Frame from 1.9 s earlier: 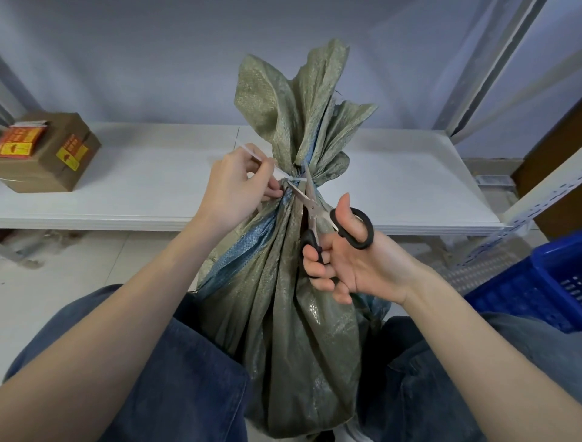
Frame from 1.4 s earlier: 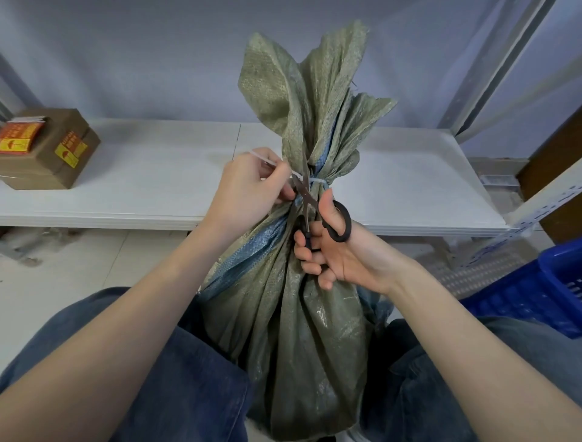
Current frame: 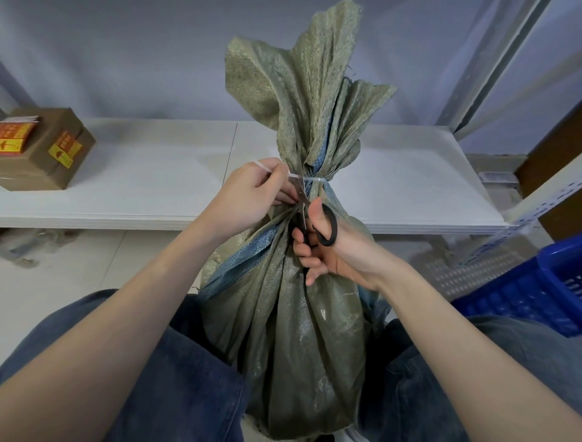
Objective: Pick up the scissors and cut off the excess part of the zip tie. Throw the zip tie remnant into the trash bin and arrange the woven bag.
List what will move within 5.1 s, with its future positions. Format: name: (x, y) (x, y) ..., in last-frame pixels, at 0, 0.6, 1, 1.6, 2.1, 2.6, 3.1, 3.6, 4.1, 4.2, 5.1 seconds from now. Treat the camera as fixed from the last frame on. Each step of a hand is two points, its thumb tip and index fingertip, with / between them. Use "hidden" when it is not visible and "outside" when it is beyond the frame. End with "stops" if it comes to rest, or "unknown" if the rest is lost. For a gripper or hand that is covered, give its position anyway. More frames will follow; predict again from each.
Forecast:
black-handled scissors: (307, 208) (309, 205) (331, 201) (425, 92) outside outside outside stops
white zip tie tail: (267, 169) (265, 165) (248, 165) (269, 73) outside outside outside outside hidden hidden hidden
left hand: (285, 166)/(291, 190) (281, 160)/(284, 185) (273, 150)/(285, 162) (307, 38)/(334, 46) outside outside outside outside outside outside outside
right hand: (308, 198)/(295, 241) (316, 191)/(289, 244) (329, 200)/(287, 245) (409, 114)/(390, 133) outside outside outside outside outside outside outside

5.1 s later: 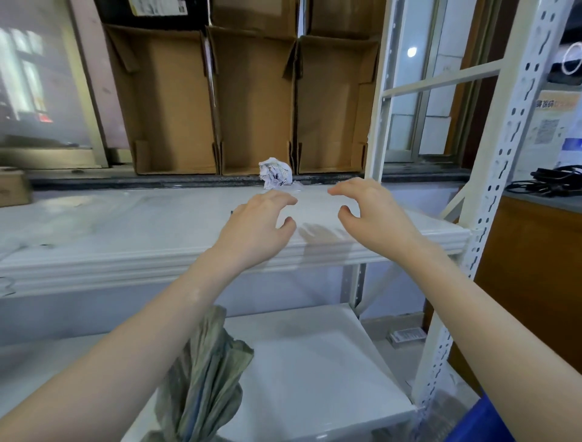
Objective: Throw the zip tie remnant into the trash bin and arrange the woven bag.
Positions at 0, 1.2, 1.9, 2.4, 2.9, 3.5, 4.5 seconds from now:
green woven bag: (202, 387) (202, 387) outside outside outside outside (214, 373)
left hand: (291, 215)/(296, 197) (88, 425)/(116, 387) outside/(154, 434) outside (171, 432)/(181, 386) outside/(163, 387) outside/(155, 394)
right hand: (344, 204)/(327, 187) (191, 404)/(173, 374) outside outside (199, 411)/(205, 406) (202, 318)/(201, 314) (175, 309)/(183, 308)

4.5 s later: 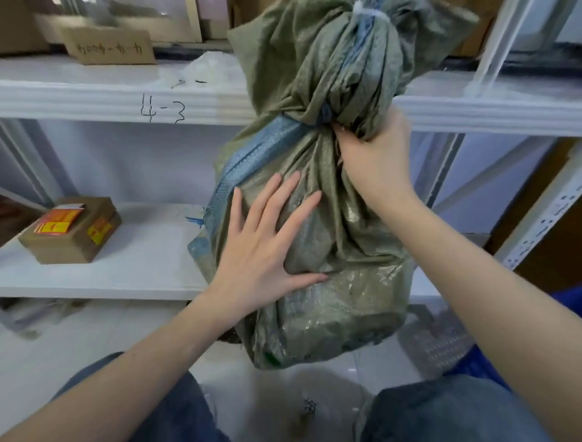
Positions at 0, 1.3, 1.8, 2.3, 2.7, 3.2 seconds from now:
green woven bag: (314, 223) (294, 202) (294, 201) (295, 201) (290, 207) (292, 200)
left hand: (329, 274)/(313, 190) (305, 197)/(289, 156) unknown
right hand: (340, 118)/(340, 123) (288, 163)/(304, 150) unknown

